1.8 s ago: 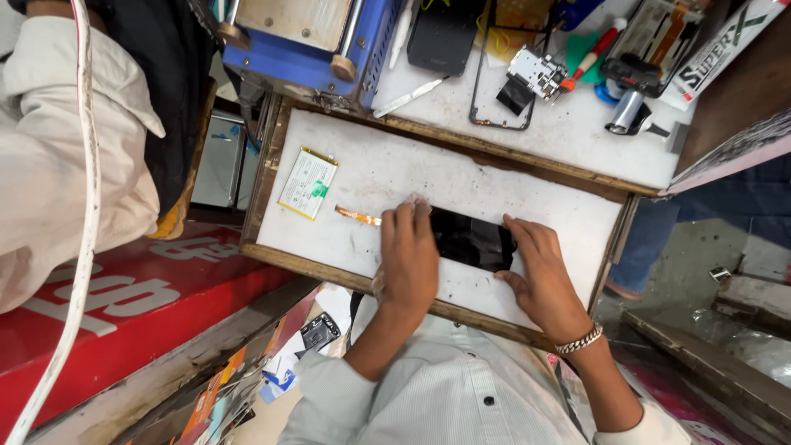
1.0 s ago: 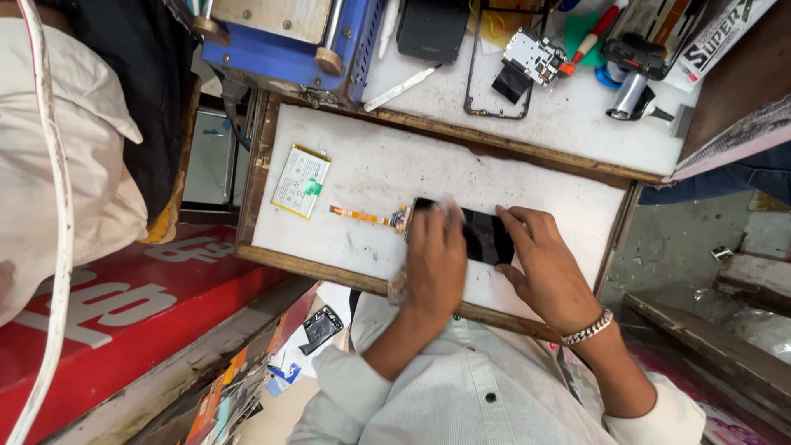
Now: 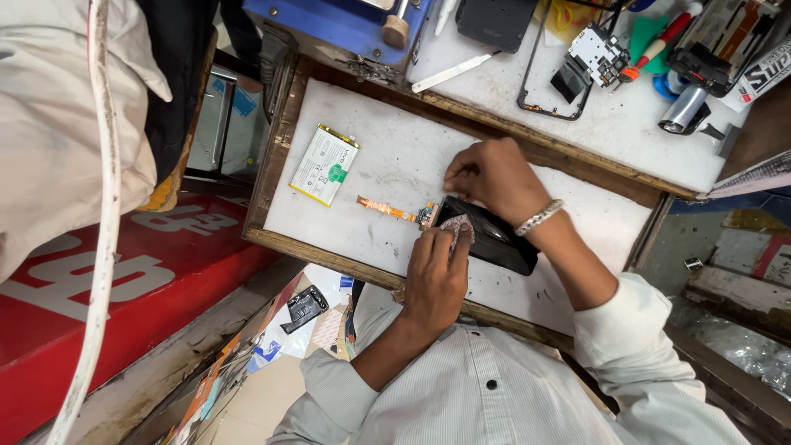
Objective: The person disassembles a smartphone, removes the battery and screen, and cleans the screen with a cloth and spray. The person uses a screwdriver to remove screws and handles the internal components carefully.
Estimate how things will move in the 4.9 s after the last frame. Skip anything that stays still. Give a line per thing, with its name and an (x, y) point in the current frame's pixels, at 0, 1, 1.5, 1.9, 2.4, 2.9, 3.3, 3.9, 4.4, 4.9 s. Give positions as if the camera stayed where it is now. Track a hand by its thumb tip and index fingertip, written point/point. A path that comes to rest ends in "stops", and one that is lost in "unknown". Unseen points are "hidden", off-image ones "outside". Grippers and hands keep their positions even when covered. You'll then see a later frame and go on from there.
black phone screen with orange flex cable: (486, 237) (491, 237) (486, 236) (483, 233) (475, 233) (475, 236) (475, 230) (479, 236) (466, 226) (459, 217)
pink patterned cleaning cloth: (455, 229) (456, 227) (454, 224) (450, 208) (441, 199) (437, 211) (475, 226) (461, 216) (509, 237) (490, 242)
left hand: (459, 257)/(465, 225) (461, 251)/(466, 222) (457, 250)/(463, 221) (450, 234)/(451, 198) (435, 237)/(438, 197) (436, 236)/(437, 199) (472, 254)/(476, 221) (469, 245)/(485, 215) (495, 262)/(516, 242) (493, 264)/(515, 254)
right hand: (452, 185)/(449, 180) (456, 185)/(457, 184) (450, 183)/(458, 176) (491, 269)/(515, 216) (489, 269)/(514, 222) (491, 269)/(515, 223) (495, 270)/(516, 221) (504, 277)/(555, 209) (508, 275)/(561, 208) (506, 277)/(546, 217)

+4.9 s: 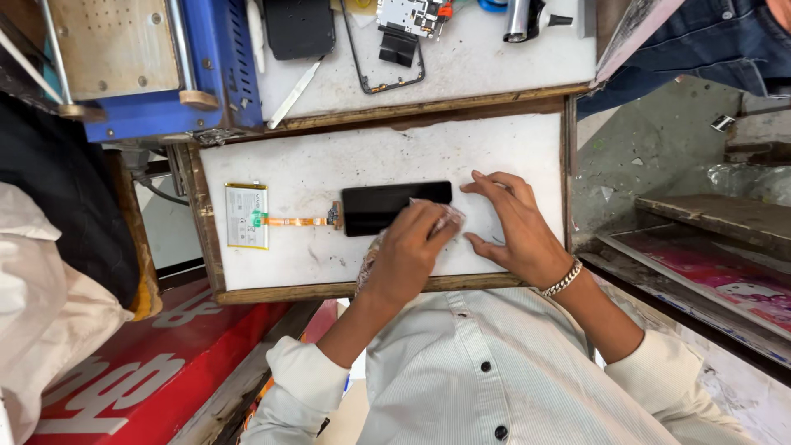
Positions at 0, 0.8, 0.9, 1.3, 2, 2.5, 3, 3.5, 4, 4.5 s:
pink patterned cleaning cloth: (435, 216) (410, 226) (427, 218) (373, 252) (359, 249) (342, 243) (359, 185) (343, 231) (340, 236) (349, 239)
left hand: (448, 235)/(462, 217) (431, 242)/(441, 225) (432, 237)/(441, 221) (434, 238)/(445, 221) (433, 244)/(442, 231) (419, 250)/(432, 237) (352, 204)/(372, 189) (403, 245)/(416, 230) (419, 247)/(426, 235) (425, 249)/(432, 235)
right hand: (470, 240)/(472, 170) (432, 191)/(439, 177) (431, 190)/(440, 179) (432, 193)/(439, 183) (430, 193)/(437, 184) (427, 199)/(435, 186) (426, 220)/(431, 183) (456, 238)/(435, 180) stops

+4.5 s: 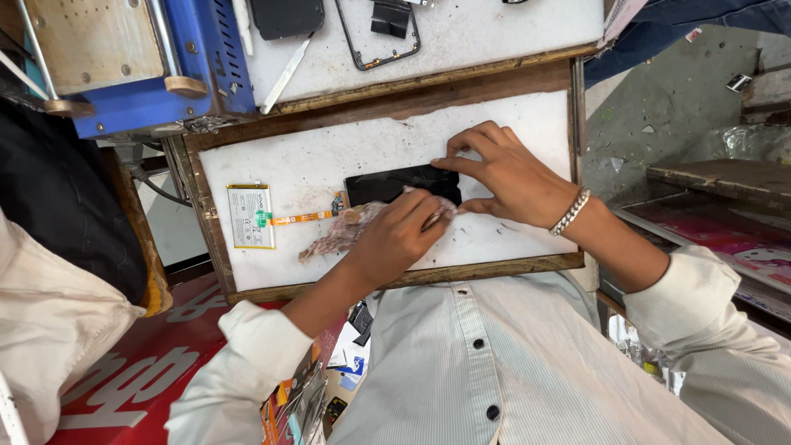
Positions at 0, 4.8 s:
black phone screen with orange flex cable: (403, 184) (373, 152)
left hand: (431, 231)/(438, 216) (395, 154)/(395, 150)
right hand: (465, 214)/(435, 162) (422, 83)/(410, 67)

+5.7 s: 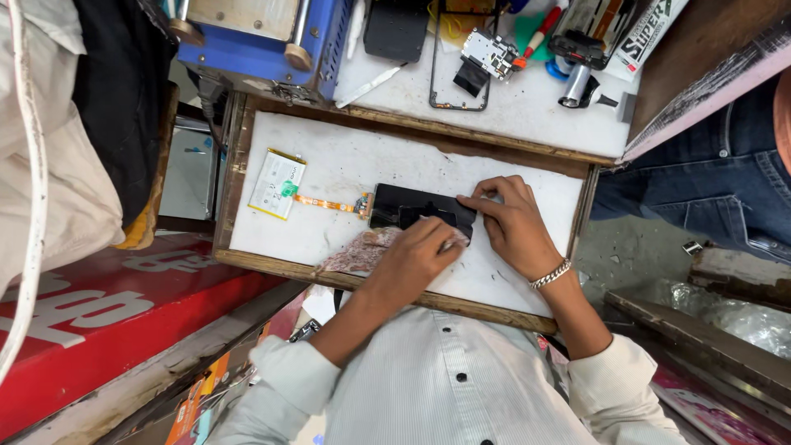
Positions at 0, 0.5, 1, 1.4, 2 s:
pink patterned cleaning cloth: (371, 248) (334, 268) (389, 231) (369, 230) (363, 241)
left hand: (445, 262)/(452, 250) (402, 265)/(415, 249) (391, 252)/(401, 223) (375, 258)/(370, 223) (365, 262)/(370, 234)
right hand: (489, 221)/(462, 200) (481, 230)/(461, 202) (457, 253)/(463, 203) stops

